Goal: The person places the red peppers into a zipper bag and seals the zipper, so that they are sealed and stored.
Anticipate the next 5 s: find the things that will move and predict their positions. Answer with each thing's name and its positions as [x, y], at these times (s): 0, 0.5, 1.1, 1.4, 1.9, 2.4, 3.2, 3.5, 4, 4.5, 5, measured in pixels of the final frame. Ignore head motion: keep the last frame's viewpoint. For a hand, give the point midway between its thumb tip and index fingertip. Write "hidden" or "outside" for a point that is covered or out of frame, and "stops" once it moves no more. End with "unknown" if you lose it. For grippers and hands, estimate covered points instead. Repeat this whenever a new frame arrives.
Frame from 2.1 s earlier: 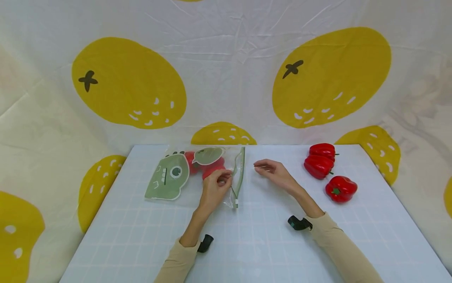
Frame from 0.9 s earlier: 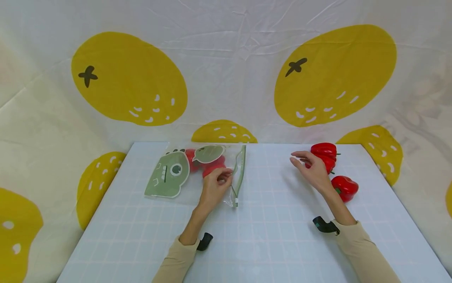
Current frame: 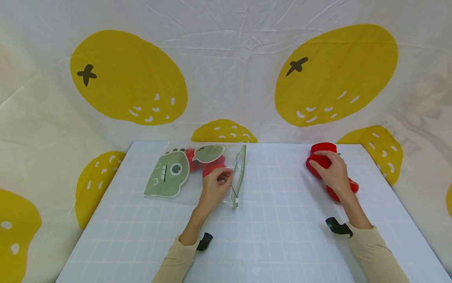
red bell pepper: [319, 164] [319, 165] [318, 164] [313, 163] [300, 161] [287, 160] [266, 162] [259, 162] [248, 163] [240, 162] [232, 162]
right hand: [317, 159] [320, 165] [320, 165] [316, 162] [305, 159] [293, 157] [272, 159] [263, 160] [251, 161] [242, 160] [238, 159]

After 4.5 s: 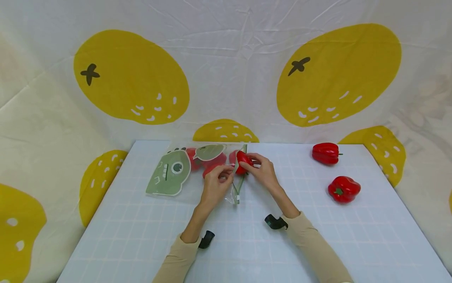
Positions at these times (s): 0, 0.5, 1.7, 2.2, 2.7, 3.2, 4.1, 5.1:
red bell pepper: [241, 162] [234, 161] [216, 159] stops
right hand: [243, 159] [239, 158] [229, 161] [224, 161] [230, 162] [241, 162] [262, 161] [294, 162]

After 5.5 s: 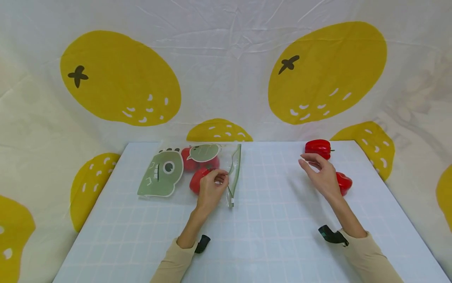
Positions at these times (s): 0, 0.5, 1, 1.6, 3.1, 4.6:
red bell pepper: [338, 183] [338, 183] [338, 183] [339, 186] [346, 189] [303, 169]
right hand: [303, 159] [321, 163] [330, 173] [339, 179] [349, 186] [313, 165]

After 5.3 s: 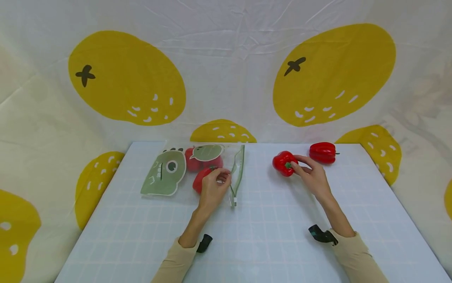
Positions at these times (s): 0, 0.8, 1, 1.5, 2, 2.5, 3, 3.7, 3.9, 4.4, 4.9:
red bell pepper: [285, 164] [258, 162] [253, 163] [241, 165] [233, 167] [227, 168] [223, 167] [217, 168] [215, 169] [212, 171] [212, 171]
right hand: [294, 160] [266, 159] [260, 159] [246, 161] [239, 165] [235, 165] [232, 164] [226, 163] [225, 166] [226, 168] [236, 164]

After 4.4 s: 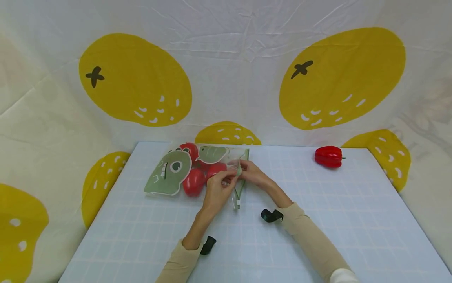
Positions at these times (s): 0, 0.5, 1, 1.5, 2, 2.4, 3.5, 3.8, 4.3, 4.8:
right hand: [230, 170] [241, 166] [252, 164] [267, 158] [284, 152] [298, 150] [325, 154] [329, 157] [333, 156] [327, 157]

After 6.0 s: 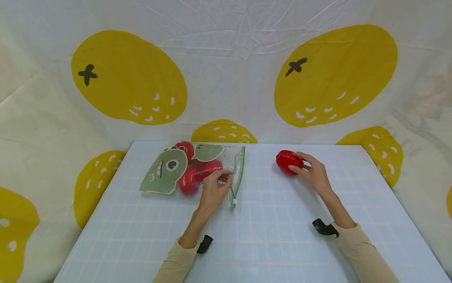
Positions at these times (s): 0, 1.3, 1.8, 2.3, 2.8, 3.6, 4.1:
red bell pepper: [290, 162] [250, 164] [242, 163] [236, 163] [232, 161] [223, 162] [221, 162]
right hand: [294, 160] [252, 161] [243, 160] [238, 159] [237, 155] [232, 159] [233, 160]

